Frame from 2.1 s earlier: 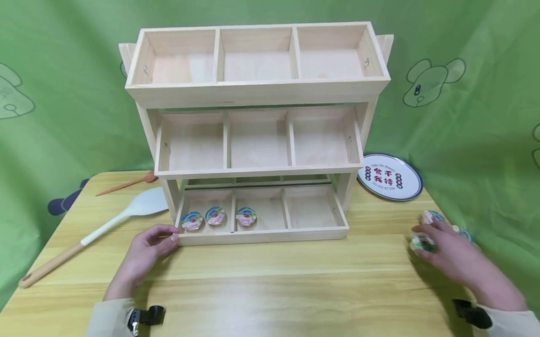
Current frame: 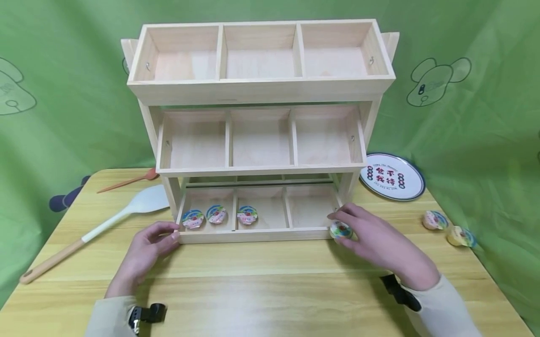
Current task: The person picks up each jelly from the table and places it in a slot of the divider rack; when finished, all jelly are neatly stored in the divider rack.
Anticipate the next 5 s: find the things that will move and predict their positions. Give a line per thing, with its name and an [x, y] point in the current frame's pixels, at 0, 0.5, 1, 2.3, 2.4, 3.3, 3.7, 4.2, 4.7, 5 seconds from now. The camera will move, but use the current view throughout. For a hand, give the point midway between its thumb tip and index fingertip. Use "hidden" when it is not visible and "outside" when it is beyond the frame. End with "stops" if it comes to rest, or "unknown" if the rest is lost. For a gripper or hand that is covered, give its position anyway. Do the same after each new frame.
blue jelly cup: [341, 231] [321, 224] [308, 222] [272, 216] stops
right hand: [345, 228] [327, 223] [314, 221] [280, 216] [280, 216] [278, 218] [288, 216] [303, 214] [321, 216] [332, 219]

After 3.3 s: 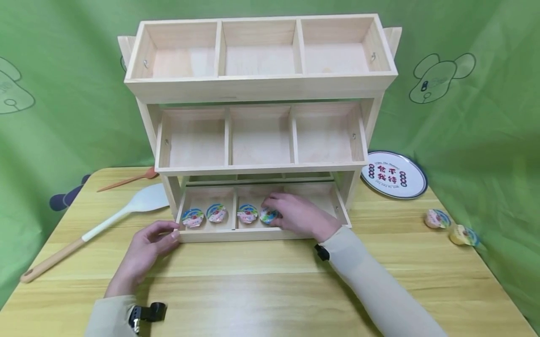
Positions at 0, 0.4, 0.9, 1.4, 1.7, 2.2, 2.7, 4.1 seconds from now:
right hand: [278, 216] [288, 215] [303, 213] [321, 215] [333, 218] [349, 221] [367, 221] [439, 211]

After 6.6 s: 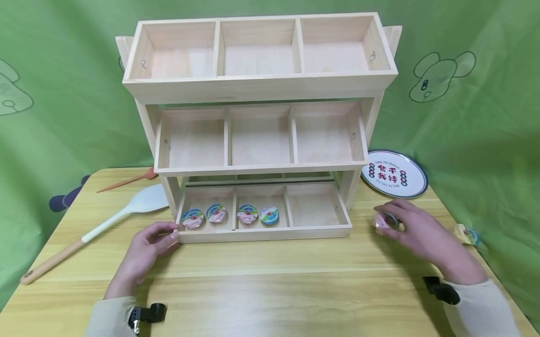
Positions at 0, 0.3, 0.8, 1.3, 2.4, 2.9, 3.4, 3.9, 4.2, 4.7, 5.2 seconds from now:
pink jelly cup: [386, 221] [381, 220] [367, 216] [347, 212] [305, 207] [300, 204] stops
right hand: [387, 219] [383, 217] [368, 214] [350, 210] [312, 207] [308, 202] [307, 201] [305, 202] [308, 202] [326, 205] [340, 211]

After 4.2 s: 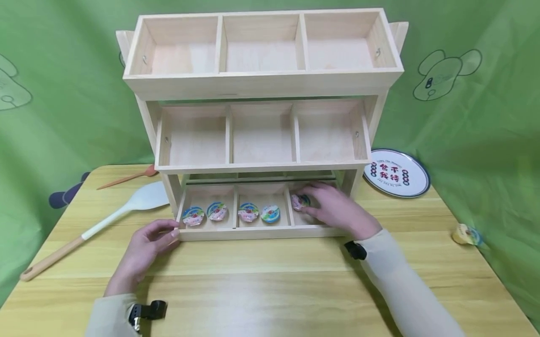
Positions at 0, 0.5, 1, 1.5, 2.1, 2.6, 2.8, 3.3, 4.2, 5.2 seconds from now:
yellow jelly cup: [467, 235] [467, 235] [467, 235] [467, 235] [467, 235] [468, 235] [468, 235] [469, 235] [465, 236] [428, 230]
right hand: [310, 200] [328, 204] [342, 210] [357, 217] [386, 220] [427, 221] [444, 223] [466, 228] [466, 232] [430, 225]

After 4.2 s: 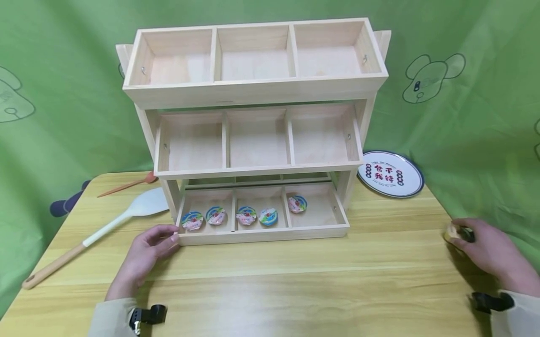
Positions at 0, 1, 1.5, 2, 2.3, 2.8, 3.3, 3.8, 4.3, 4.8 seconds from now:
yellow jelly cup: [458, 233] [421, 228] [391, 222] [372, 221] [363, 218] [347, 214] [336, 212] [327, 213] [322, 212] [322, 213]
right hand: [459, 229] [424, 223] [396, 220] [377, 219] [369, 216] [354, 212] [343, 209] [332, 213] stops

